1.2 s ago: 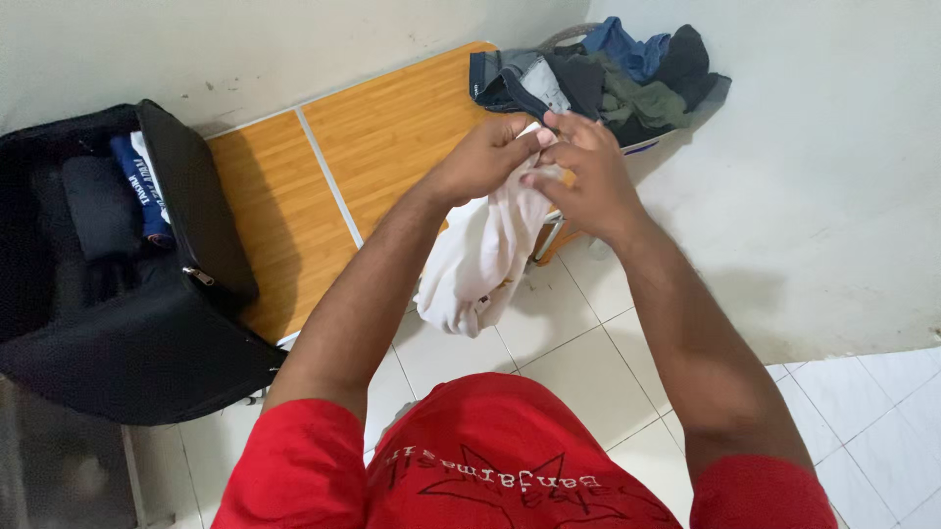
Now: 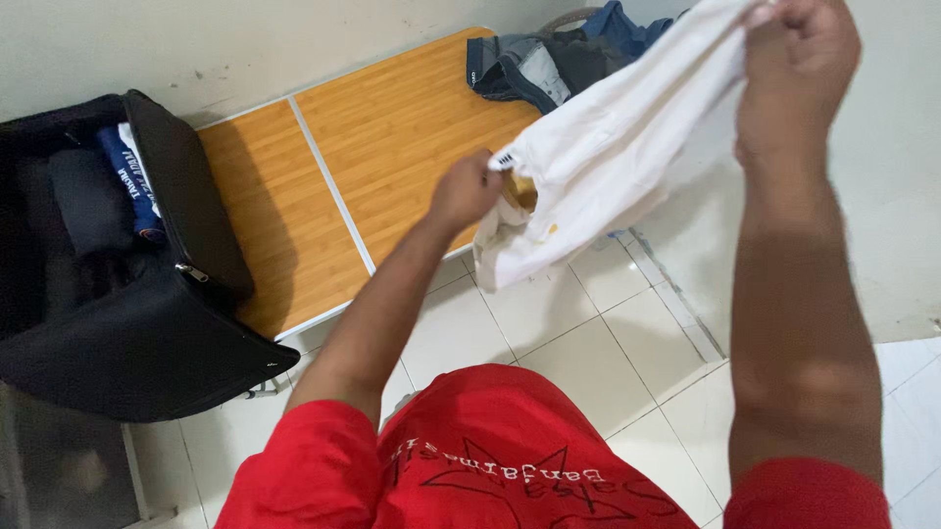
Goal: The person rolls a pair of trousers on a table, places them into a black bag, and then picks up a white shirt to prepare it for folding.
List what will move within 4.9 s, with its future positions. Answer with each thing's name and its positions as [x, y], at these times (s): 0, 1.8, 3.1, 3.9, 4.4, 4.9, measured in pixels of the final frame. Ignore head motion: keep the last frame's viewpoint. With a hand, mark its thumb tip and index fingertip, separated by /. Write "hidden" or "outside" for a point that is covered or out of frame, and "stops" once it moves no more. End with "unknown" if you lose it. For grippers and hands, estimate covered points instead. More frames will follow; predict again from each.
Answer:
white T-shirt with yellow print: [600, 154] [547, 160] [480, 200] [572, 237] [534, 207] [500, 233]
left hand: [498, 173]/[495, 170] [518, 123]/[528, 132] [498, 62]/[522, 95] [555, 212]/[527, 184] [502, 139]/[515, 143] [523, 122]/[527, 129]
right hand: [766, 7]/[759, 22] outside [521, 206]/[525, 201] [573, 130]/[568, 137] [605, 125]/[602, 127] [538, 195]/[539, 189]

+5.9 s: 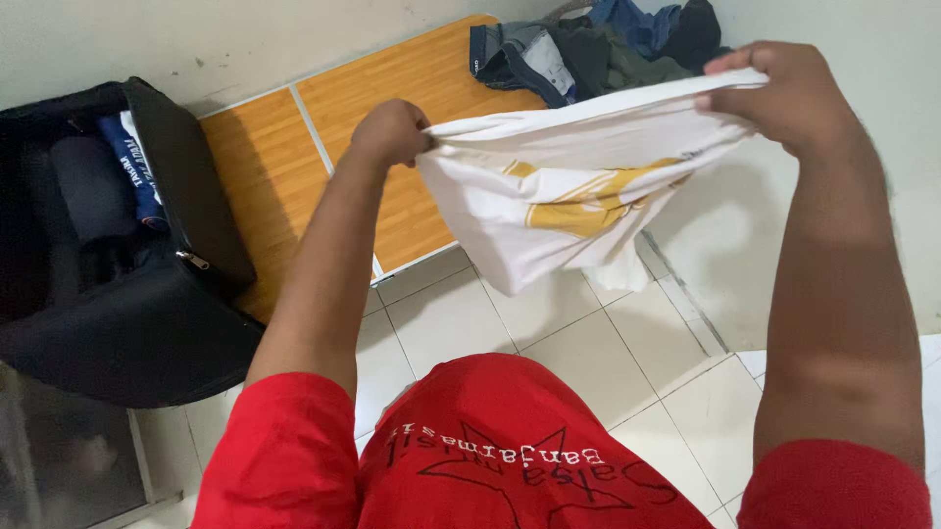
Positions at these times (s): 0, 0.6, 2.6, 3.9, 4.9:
white T-shirt with yellow print: [570, 179] [585, 123] [497, 143] [534, 210] [525, 228]
left hand: [429, 141]/[421, 133] [430, 72]/[421, 46] unknown
right hand: [704, 100]/[718, 70] [806, 12]/[807, 14] [590, 136]/[572, 134] [588, 141]/[598, 124] [595, 135]/[597, 129]

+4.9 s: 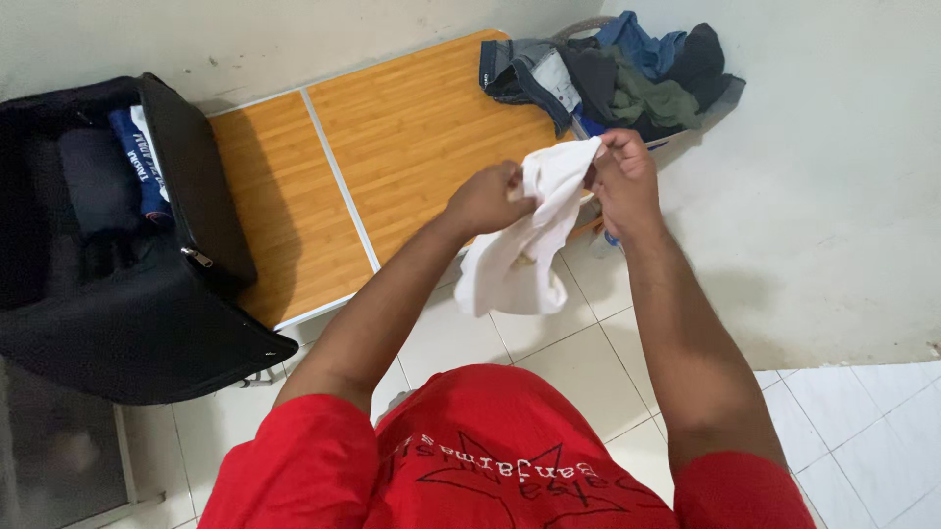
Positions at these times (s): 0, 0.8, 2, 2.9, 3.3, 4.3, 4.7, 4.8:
white T-shirt with yellow print: [526, 235] [523, 223] [530, 225] [531, 226] [518, 219] [547, 177] [558, 160] [562, 158]
left hand: [535, 209]/[520, 184] [513, 151]/[525, 156] [532, 147]/[546, 165] [546, 142]/[536, 149] [539, 130]/[530, 137] [604, 240]/[547, 163] [519, 153]/[514, 136] [495, 136]/[498, 128]
right hand: [599, 147]/[602, 141] [591, 192]/[595, 196] [568, 160]/[562, 161] [576, 162]/[575, 152] [543, 211]/[553, 194] unknown

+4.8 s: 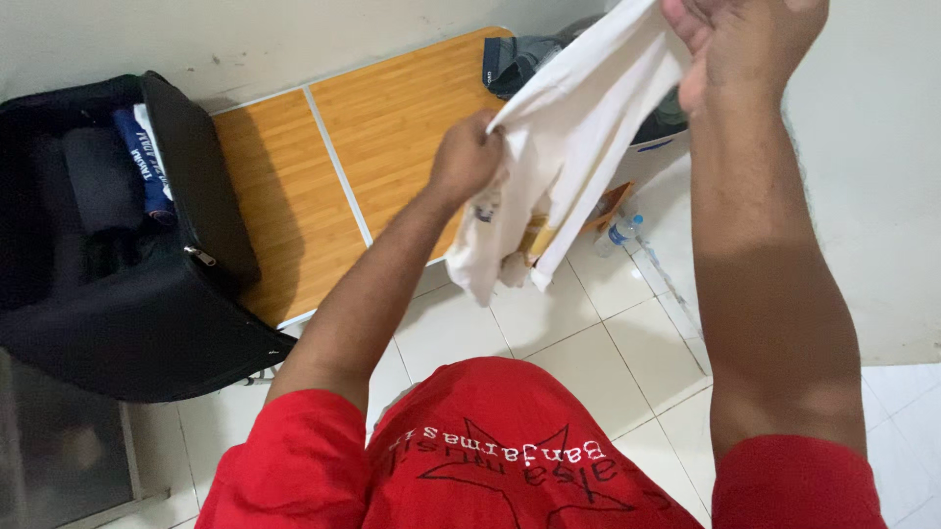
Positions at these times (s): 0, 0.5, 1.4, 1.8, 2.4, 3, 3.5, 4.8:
white T-shirt with yellow print: [566, 154] [516, 178] [500, 187] [494, 185] [486, 169] [409, 142] [341, 18] [404, 201]
left hand: [499, 132]/[502, 124] [544, 90]/[530, 29] [498, 51]/[511, 44] [437, 33]/[446, 34] [302, 62]/[310, 56] [232, 54]/[228, 75] unknown
right hand: outside outside [569, 224]/[570, 213] [595, 220]/[609, 204] [671, 133]/[666, 125] [575, 43]/[564, 38] outside [524, 215]/[527, 210]

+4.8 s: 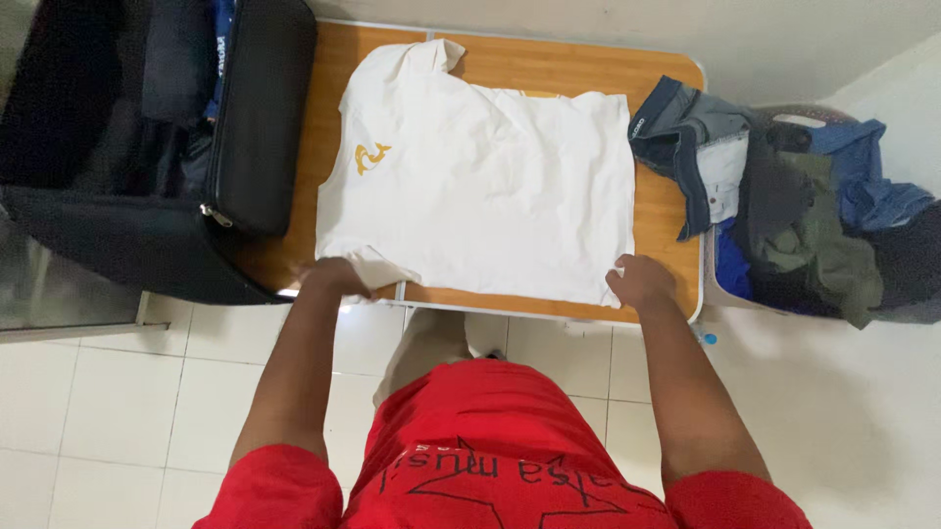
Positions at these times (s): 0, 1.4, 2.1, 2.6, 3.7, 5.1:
white T-shirt with yellow print: [485, 191] [501, 172] [504, 106] [500, 137] [494, 174] [495, 207]
left hand: [366, 294]/[345, 272] [355, 70]/[358, 76] [366, 30]/[346, 13] [441, 201]/[401, 169] [397, 292]/[393, 271] [461, 208]/[436, 178]
right hand: [611, 274]/[618, 264] [625, 86]/[631, 86] [641, 28]/[649, 13] [568, 206]/[596, 175] [645, 283]/[640, 275] [531, 223]/[547, 196]

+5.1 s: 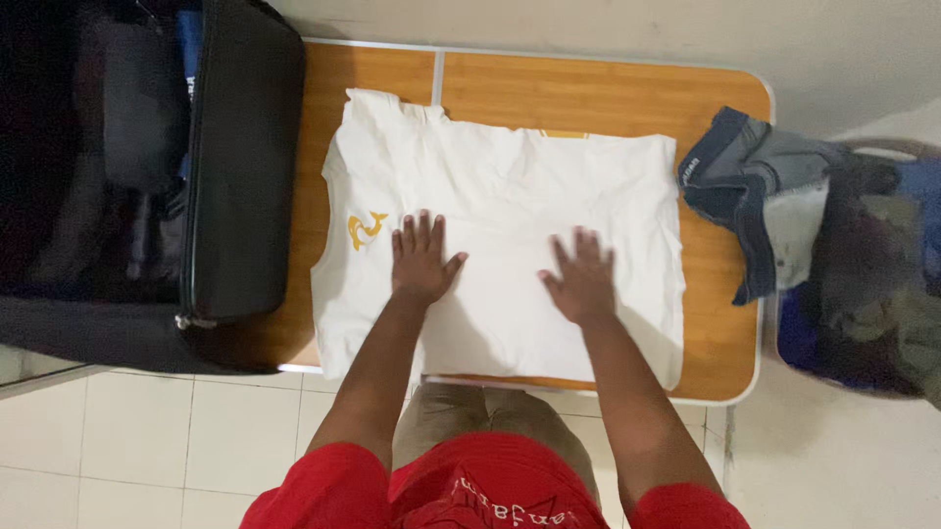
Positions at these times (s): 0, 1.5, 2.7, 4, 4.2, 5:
white T-shirt with yellow print: [503, 250] [478, 229] [470, 228] [461, 219] [464, 222] [480, 229]
left hand: [464, 253]/[435, 215] [391, 134]/[383, 121] [387, 73]/[382, 77] [376, 63]/[377, 62] [366, 58]/[363, 52] [371, 165]/[333, 141]
right hand: [545, 270]/[563, 236] [436, 89]/[440, 109] [451, 64]/[448, 37] [430, 6]/[429, 18] outside [579, 178]/[601, 146]

